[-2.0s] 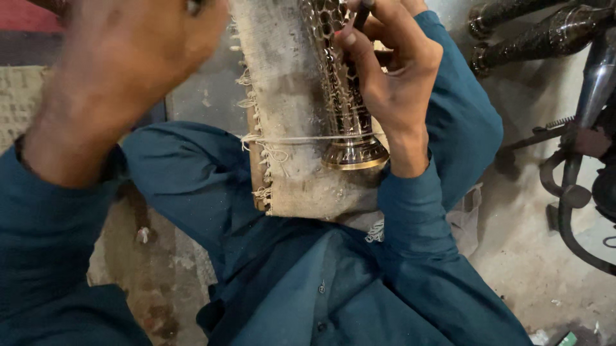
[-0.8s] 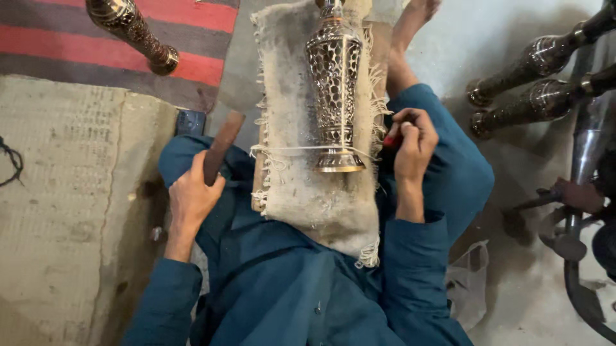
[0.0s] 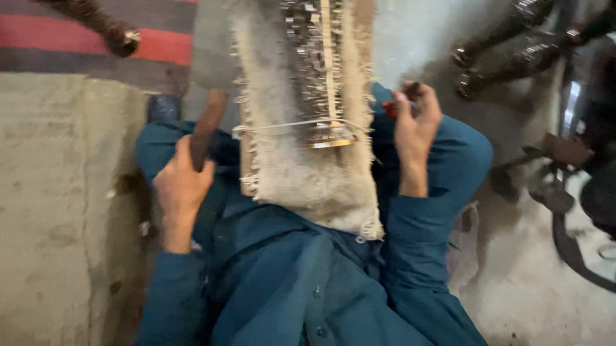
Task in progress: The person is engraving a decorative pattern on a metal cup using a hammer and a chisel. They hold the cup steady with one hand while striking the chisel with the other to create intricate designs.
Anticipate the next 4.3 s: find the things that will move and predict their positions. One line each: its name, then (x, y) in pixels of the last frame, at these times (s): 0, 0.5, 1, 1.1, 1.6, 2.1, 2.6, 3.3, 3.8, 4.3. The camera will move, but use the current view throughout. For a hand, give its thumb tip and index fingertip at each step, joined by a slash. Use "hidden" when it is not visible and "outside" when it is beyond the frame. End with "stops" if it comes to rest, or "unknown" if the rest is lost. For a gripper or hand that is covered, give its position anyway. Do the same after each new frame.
dark wooden striking stick: (205, 135) (174, 113) (126, 105) (137, 100) (144, 39) (157, 22) (138, 22) (140, 16) (144, 16) hidden
thin metal chisel: (408, 93) (328, 32) hidden hidden hidden hidden hidden hidden hidden hidden
left hand: (210, 158)/(190, 132) (177, 139)/(156, 113) (171, 142)/(146, 108) (172, 137)/(148, 105) (149, 65)/(126, 20) (141, 39)/(132, 14) (146, 34)/outside (139, 17)/(129, 25) (138, 14)/(132, 26) (151, 12)/(133, 29)
right hand: (399, 84)/(405, 74) (323, 34)/(326, 24) (270, 24)/(269, 29) (261, 19)/(262, 23) (235, 11)/(232, 10) (234, 18)/(233, 11) (238, 1)/(235, 1) (237, 7)/(236, 3) (253, 8)/(245, 5) (264, 10)/(259, 11)

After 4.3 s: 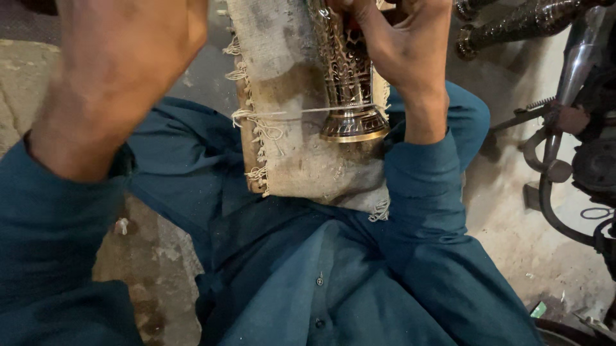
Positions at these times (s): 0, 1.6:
left hand: outside/(180, 27) (199, 55)/(188, 3)
right hand: outside (380, 1)/(378, 8)

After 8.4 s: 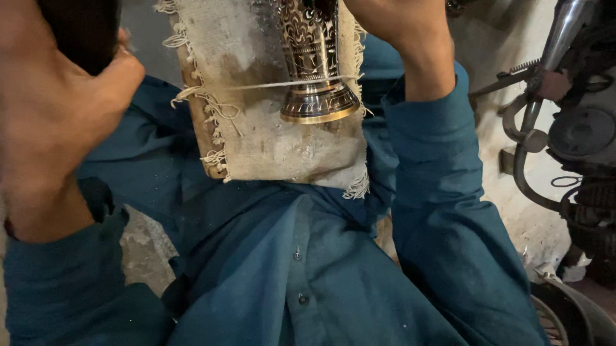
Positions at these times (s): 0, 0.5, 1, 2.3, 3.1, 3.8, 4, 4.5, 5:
dark wooden striking stick: (85, 31) (89, 12) outside outside outside outside outside outside outside
left hand: (113, 56)/(95, 30) (99, 40)/outside outside outside outside outside outside outside outside

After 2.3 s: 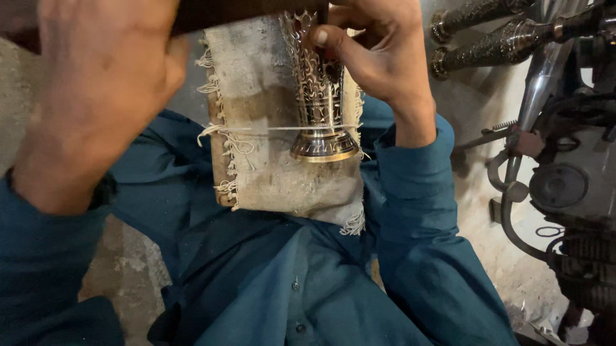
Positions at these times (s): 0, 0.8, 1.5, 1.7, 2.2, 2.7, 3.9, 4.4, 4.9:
dark wooden striking stick: (202, 13) (185, 10) (231, 25) (234, 35) (322, 30) (300, 43) (267, 40) (270, 26) (251, 23)
thin metal chisel: (321, 19) (336, 20) (383, 21) (393, 12) (412, 18) (402, 27) (396, 22) (392, 19) (392, 15)
left hand: (154, 38)/(150, 18) (191, 35)/outside (224, 58)/outside (274, 68)/(254, 13) (306, 72)/(316, 4) (293, 68)/(320, 14) (270, 56)/(276, 18) (264, 42)/(264, 19) (248, 47)/(244, 30)
right hand: (317, 33)/(325, 5) (332, 35)/(336, 0) (379, 30)/(377, 3) (386, 26)/(387, 1) (408, 33)/outside (403, 46)/(402, 34) (395, 35)/(395, 25) (390, 34)/(393, 28) (389, 31)/(395, 24)

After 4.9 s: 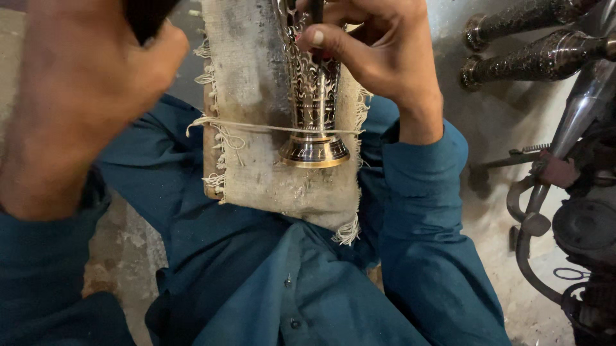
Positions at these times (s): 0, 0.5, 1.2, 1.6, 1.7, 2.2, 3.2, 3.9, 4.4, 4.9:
dark wooden striking stick: (147, 15) (197, 4) outside outside outside outside outside outside outside hidden
thin metal chisel: (317, 16) (317, 13) (323, 12) (329, 11) (328, 11) outside outside outside stops
left hand: (148, 43)/(135, 24) (149, 35)/(142, 8) (167, 29)/outside (160, 12)/outside (166, 13)/outside (149, 47)/outside outside outside outside unknown
right hand: (314, 36)/(324, 28) (315, 35)/(317, 6) (320, 33)/(318, 3) (321, 32)/(326, 14) (325, 33)/(328, 9) outside outside outside (271, 1)/outside (268, 0)/outside

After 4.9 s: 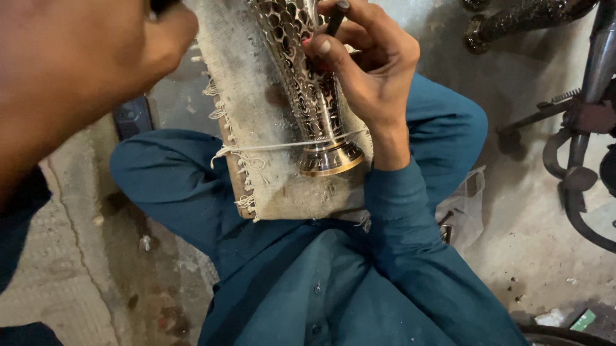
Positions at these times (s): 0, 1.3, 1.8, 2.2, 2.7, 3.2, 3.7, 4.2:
dark wooden striking stick: hidden hidden outside (171, 28) (153, 84) (208, 126) (276, 75) (288, 72)
thin metal chisel: (332, 27) (337, 24) (341, 18) (357, 12) (373, 9) (363, 32) (379, 36) (376, 37)
right hand: (321, 39)/(333, 3) (329, 37)/outside (336, 31)/outside (353, 25)/outside (373, 26)/outside (366, 47)/(359, 21) (384, 56)/(378, 22) (379, 54)/(381, 49)

